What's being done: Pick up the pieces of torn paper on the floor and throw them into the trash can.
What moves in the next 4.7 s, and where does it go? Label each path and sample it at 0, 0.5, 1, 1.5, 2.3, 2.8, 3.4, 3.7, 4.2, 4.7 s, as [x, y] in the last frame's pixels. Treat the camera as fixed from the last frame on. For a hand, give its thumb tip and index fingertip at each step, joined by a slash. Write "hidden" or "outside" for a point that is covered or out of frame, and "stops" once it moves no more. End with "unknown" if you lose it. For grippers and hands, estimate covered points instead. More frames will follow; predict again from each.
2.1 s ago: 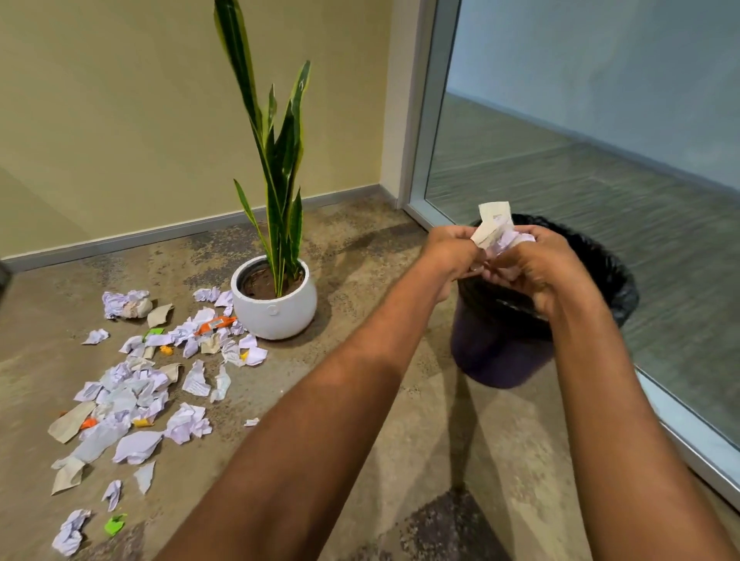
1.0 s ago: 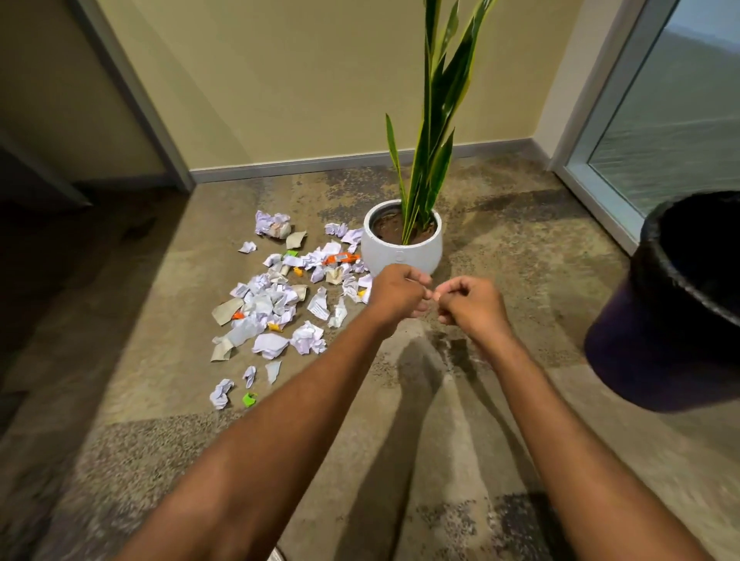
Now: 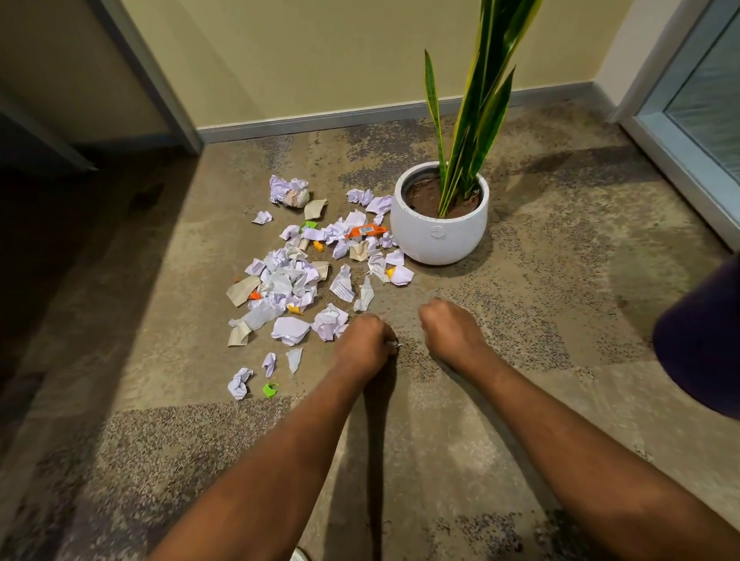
small white paper scrap: [394, 345] [394, 337] [402, 337] outside outside hidden hidden hidden hidden hidden
bunch of crumpled white paper with a green scrap: [290, 334] [290, 334] [290, 334] [290, 334] [290, 334] [290, 334] [290, 334] [291, 334] [278, 350] [282, 352]
left hand: [392, 343]/[393, 337] [385, 336]/[388, 338] [399, 337]/[400, 339] [716, 211]/[704, 216] outside [392, 224]/[402, 211] [246, 380]/[237, 353] [250, 418]/[234, 378] [265, 401]/[261, 344] [268, 403]/[263, 340]
right hand: [437, 321]/[431, 326] [442, 326]/[440, 332] [484, 300]/[478, 304] outside outside [499, 217]/[497, 216] [327, 362]/[331, 306] [322, 372]/[316, 312] [283, 402]/[274, 322] [286, 396]/[282, 320]

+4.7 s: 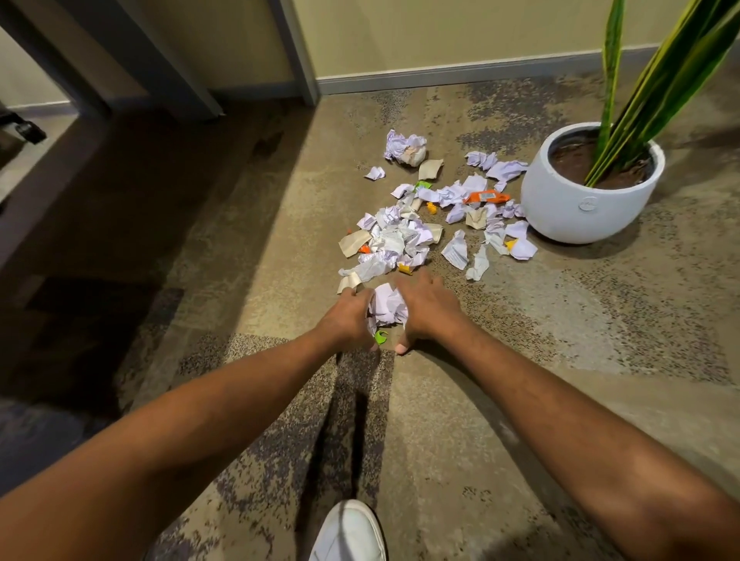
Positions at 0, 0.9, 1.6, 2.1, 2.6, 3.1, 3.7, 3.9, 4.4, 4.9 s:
bunch of crumpled white paper with a green scrap: [387, 308] [394, 304] [566, 237] outside outside hidden hidden hidden hidden hidden
left hand: [374, 353]/[372, 293] [390, 317]/[391, 310] [543, 236]/[570, 232] outside outside outside [466, 246]/[472, 249] [384, 293]/[386, 297] [372, 314]/[377, 310] [379, 315]/[376, 314]
right hand: [394, 349]/[395, 276] [398, 319]/[399, 301] [553, 255]/[556, 229] outside outside outside [545, 248]/[543, 250] [458, 278]/[455, 280] [428, 296]/[423, 295] [407, 283]/[403, 286]

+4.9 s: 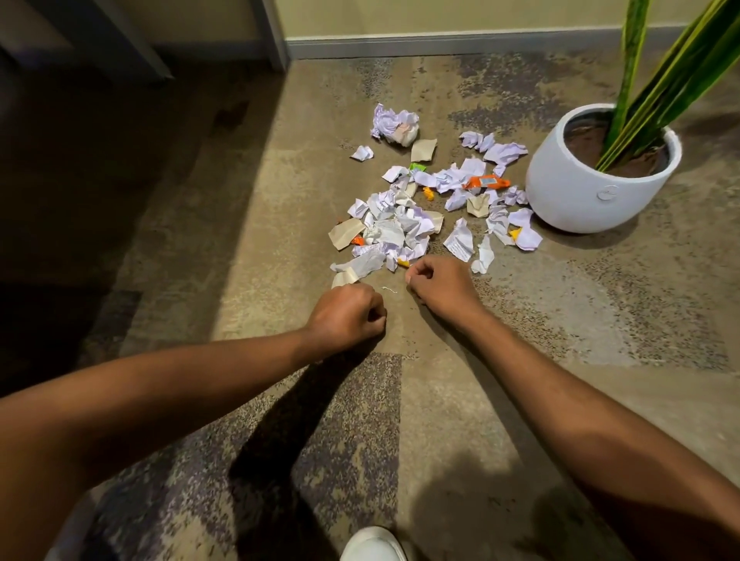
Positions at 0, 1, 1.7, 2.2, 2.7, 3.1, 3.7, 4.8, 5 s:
tiny yellowish paper scrap: [404, 264] hidden outside hidden hidden hidden hidden hidden hidden
large bunch of crumpled white and beige paper: [383, 236] [383, 236] [383, 236] [383, 236] [383, 236] [383, 236] [381, 241] [407, 260] [402, 262]
left hand: [383, 315]/[378, 315] [478, 248]/[471, 263] outside outside outside [506, 164]/[498, 164] [334, 290]/[338, 217] [387, 291]/[383, 236] [391, 288]/[400, 257]
right hand: [413, 279]/[408, 283] [493, 249]/[492, 259] outside outside outside [582, 225]/[583, 226] [473, 286]/[471, 226] [409, 314]/[434, 255] [400, 300]/[412, 259]

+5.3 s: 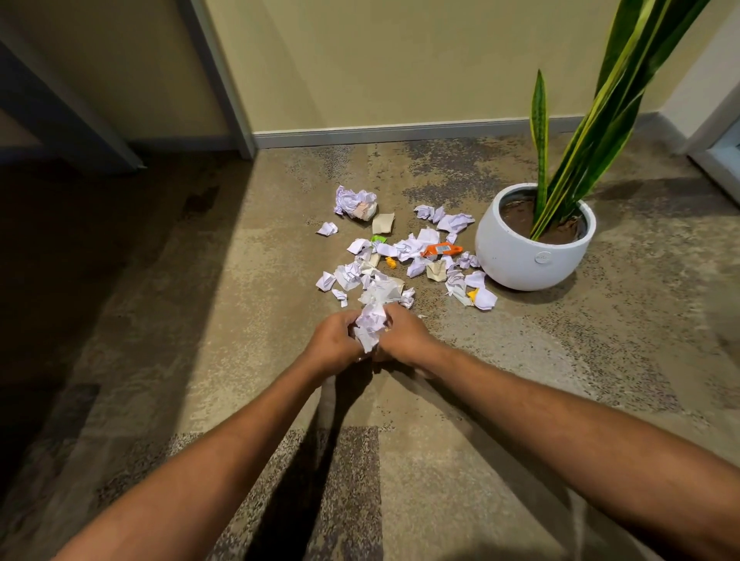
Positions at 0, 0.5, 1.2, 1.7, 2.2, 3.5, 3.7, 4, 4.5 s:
large bunch of crumpled white and beige paper: [371, 323] [443, 215] outside outside outside stops
bunch of crumpled white paper scraps: hidden [402, 292] [402, 292] [402, 292] hidden [391, 294] [396, 297] [406, 303] [407, 315]
left hand: [373, 352]/[374, 333] [450, 264]/[454, 248] outside outside outside [355, 315]/[330, 276] [365, 325]/[345, 279] [388, 331]/[376, 288] [406, 347]/[387, 300]
right hand: [376, 347]/[373, 322] [481, 265]/[457, 221] outside outside outside [467, 325]/[477, 272] [456, 329]/[454, 276] [446, 333]/[430, 279] [441, 339]/[428, 300]

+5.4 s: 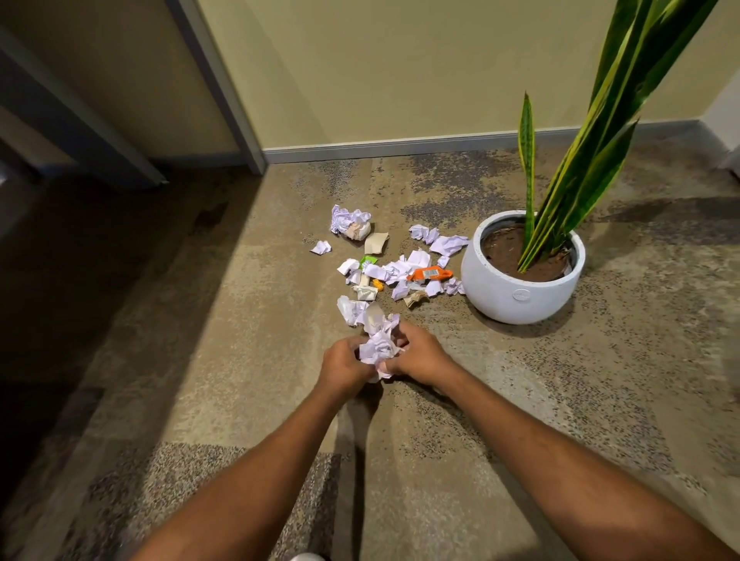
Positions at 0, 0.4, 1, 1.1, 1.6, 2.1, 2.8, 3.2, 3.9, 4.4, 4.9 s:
bunch of crumpled white paper scraps: [379, 344] [397, 336] [562, 266] [621, 253] outside outside hidden hidden hidden hidden hidden
bunch of crumpled lilac-white paper scraps: hidden hidden [360, 314] [360, 314] [360, 314] [360, 314] [360, 314] [380, 325] [371, 322] [386, 323] [467, 268]
left hand: [383, 372]/[379, 357] [415, 354]/[409, 340] [586, 300]/[581, 275] [654, 288]/[645, 257] outside outside [481, 297]/[494, 289] [345, 337]/[341, 302] [360, 333]/[363, 307] [382, 355]/[378, 319] [473, 299]/[466, 259]
right hand: [380, 371]/[384, 335] [405, 358]/[398, 326] [565, 299]/[566, 261] [632, 289]/[635, 249] outside outside [545, 287]/[554, 280] [412, 355]/[421, 310] [371, 359]/[381, 300] [386, 357]/[387, 312] [470, 308]/[475, 250]

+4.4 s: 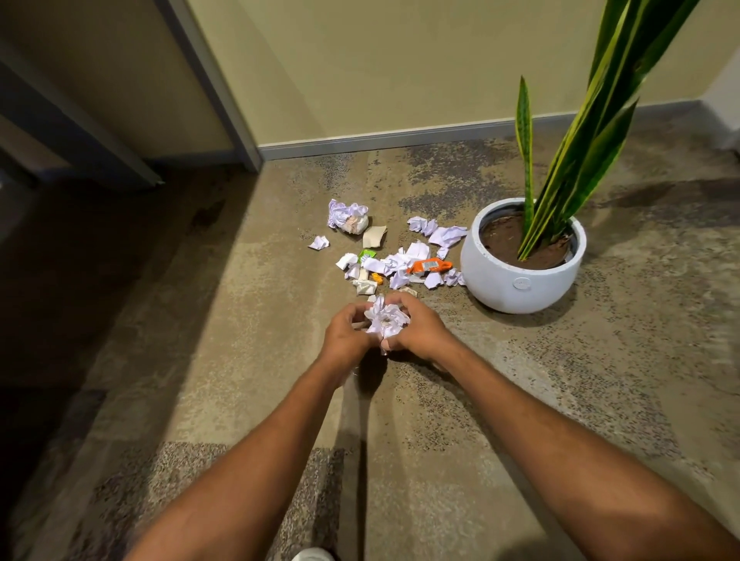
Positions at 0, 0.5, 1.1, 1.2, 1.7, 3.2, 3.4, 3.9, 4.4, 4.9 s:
bunch of crumpled lilac-white paper scraps: [386, 317] [466, 258] outside outside outside hidden hidden hidden hidden hidden
small bunch of white and beige paper bits: hidden hidden [423, 339] [423, 339] [423, 339] [392, 327] [394, 321] [400, 306] [408, 296] [498, 290]
left hand: [382, 348]/[377, 313] [472, 289]/[464, 248] outside outside outside [354, 367]/[356, 367] [354, 355]/[355, 355] [368, 304]/[366, 302] [401, 303]/[400, 304] [496, 289]/[494, 287]
right hand: [386, 350]/[386, 305] [469, 298]/[473, 238] outside outside outside [411, 331]/[380, 304] [401, 325]/[389, 324] [400, 302]/[397, 300] [417, 299]/[417, 294] [511, 293]/[514, 283]

